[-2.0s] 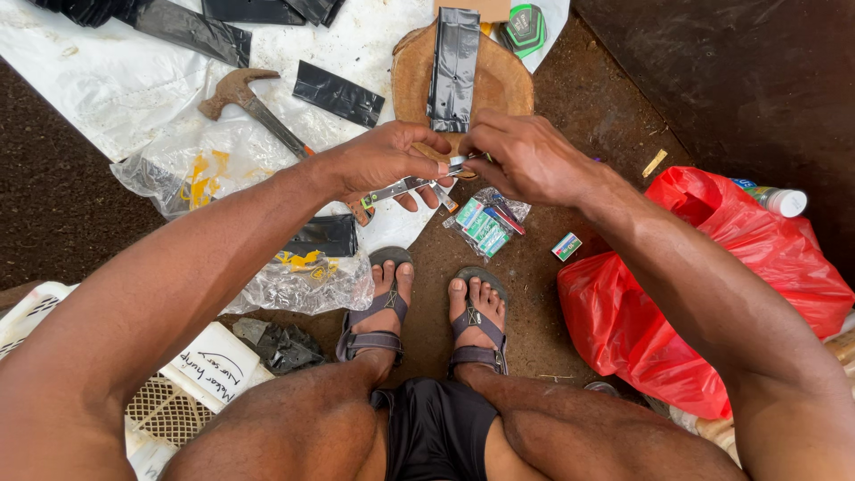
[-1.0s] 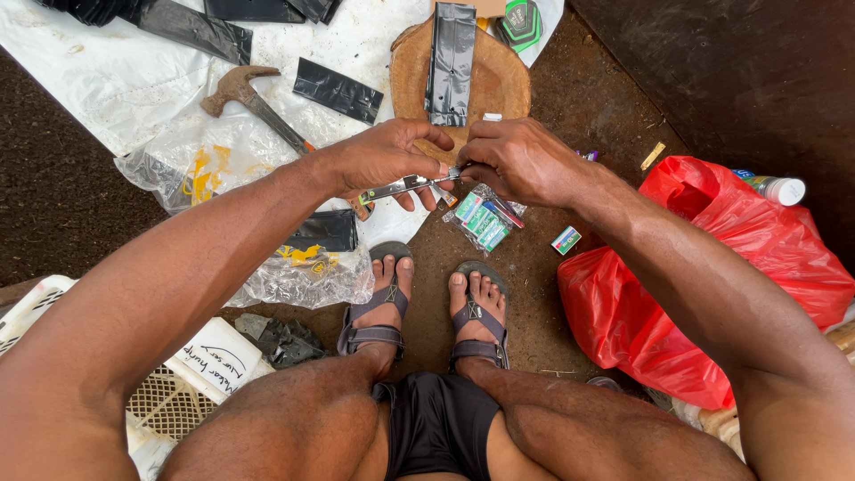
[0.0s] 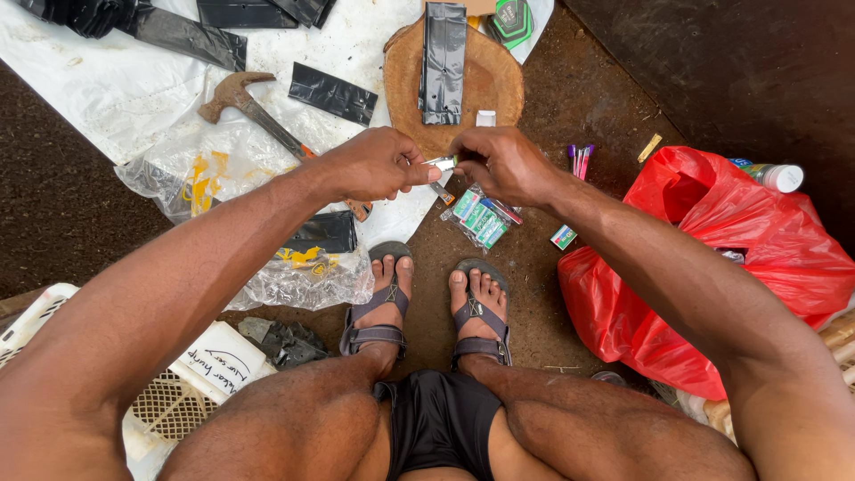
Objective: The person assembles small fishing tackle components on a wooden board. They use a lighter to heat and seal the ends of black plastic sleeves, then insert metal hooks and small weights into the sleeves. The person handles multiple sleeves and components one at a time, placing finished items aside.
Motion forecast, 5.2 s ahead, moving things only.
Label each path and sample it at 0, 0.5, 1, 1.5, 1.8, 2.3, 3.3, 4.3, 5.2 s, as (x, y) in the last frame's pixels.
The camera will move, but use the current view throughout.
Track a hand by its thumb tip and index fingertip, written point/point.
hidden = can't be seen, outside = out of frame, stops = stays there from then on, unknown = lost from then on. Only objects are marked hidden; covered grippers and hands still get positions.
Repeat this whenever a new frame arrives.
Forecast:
metal stapler with green tips: (436, 167) (443, 157) (436, 137) (438, 134) (429, 140) (333, 120) (359, 136) (380, 145) (380, 145)
metal stapler with blue tips: (501, 208) (501, 208) (501, 208) (501, 208) (501, 208) (501, 208) (497, 199) (497, 174) (500, 176)
left hand: (443, 174)/(415, 184) (427, 156)/(434, 144) (437, 157)/(445, 141) (440, 154)/(451, 143) (432, 153)/(438, 146) (352, 130)/(341, 138) (406, 181)/(389, 183) (488, 189)/(479, 178) (487, 181)/(497, 183)
right hand: (461, 169)/(456, 158) (475, 150)/(467, 138) (440, 148)/(443, 145) (449, 131)/(467, 132) (473, 121)/(480, 118) (517, 166)/(523, 166) (509, 213)/(514, 196) (490, 187)/(498, 171) (541, 161)/(532, 130)

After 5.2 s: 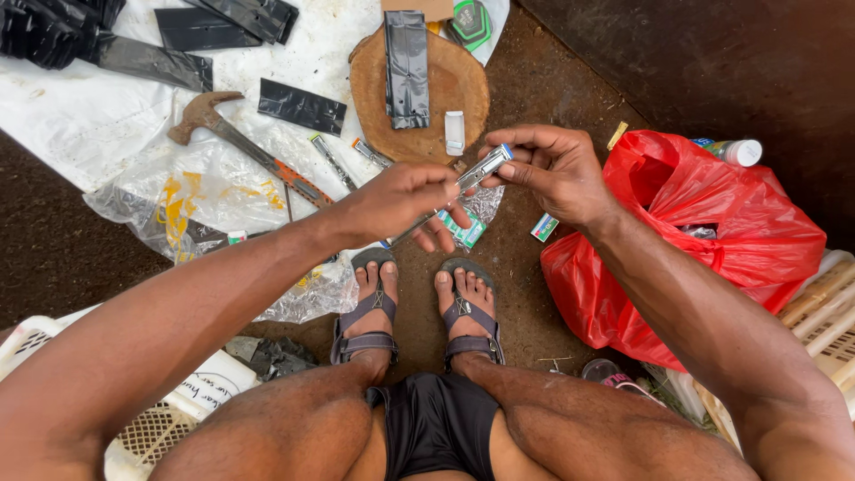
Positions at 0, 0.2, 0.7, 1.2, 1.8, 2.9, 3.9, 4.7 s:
metal stapler with blue tips: (461, 184) (448, 189) (457, 161) (459, 164) (460, 167) (483, 153) (474, 120) (487, 137)
left hand: (453, 191)/(466, 191) (456, 172)/(469, 179) (459, 161)/(462, 153) (427, 134)/(409, 77) (463, 140)/(467, 129) (483, 174)/(490, 136) (470, 148)/(472, 119) (462, 154)/(459, 141)
right hand: (505, 166)/(492, 137) (499, 152)/(498, 124) (468, 158)/(475, 154) (485, 135)/(488, 130) (464, 209)/(459, 117) (489, 177)/(508, 140) (484, 150)/(491, 108) (491, 142)/(492, 129)

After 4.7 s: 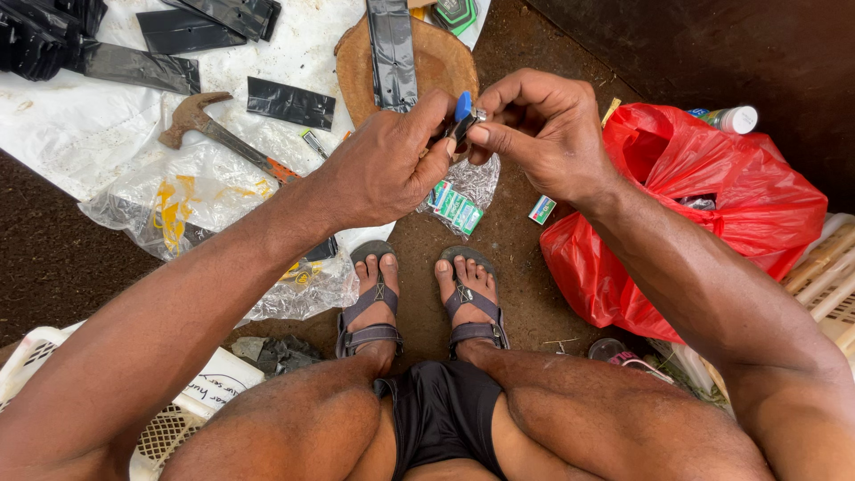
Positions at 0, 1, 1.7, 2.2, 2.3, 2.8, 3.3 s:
metal stapler with blue tips: (462, 124) (393, 108) (343, 83) (253, 107) (263, 103) (222, 72) (227, 42)
right hand: (475, 131)/(477, 118) (418, 74)/(420, 78) (349, 62)/(342, 71) (309, 59)/(302, 75) (303, 85)/(289, 96) (308, 217)/(301, 216) (294, 226)/(289, 219)

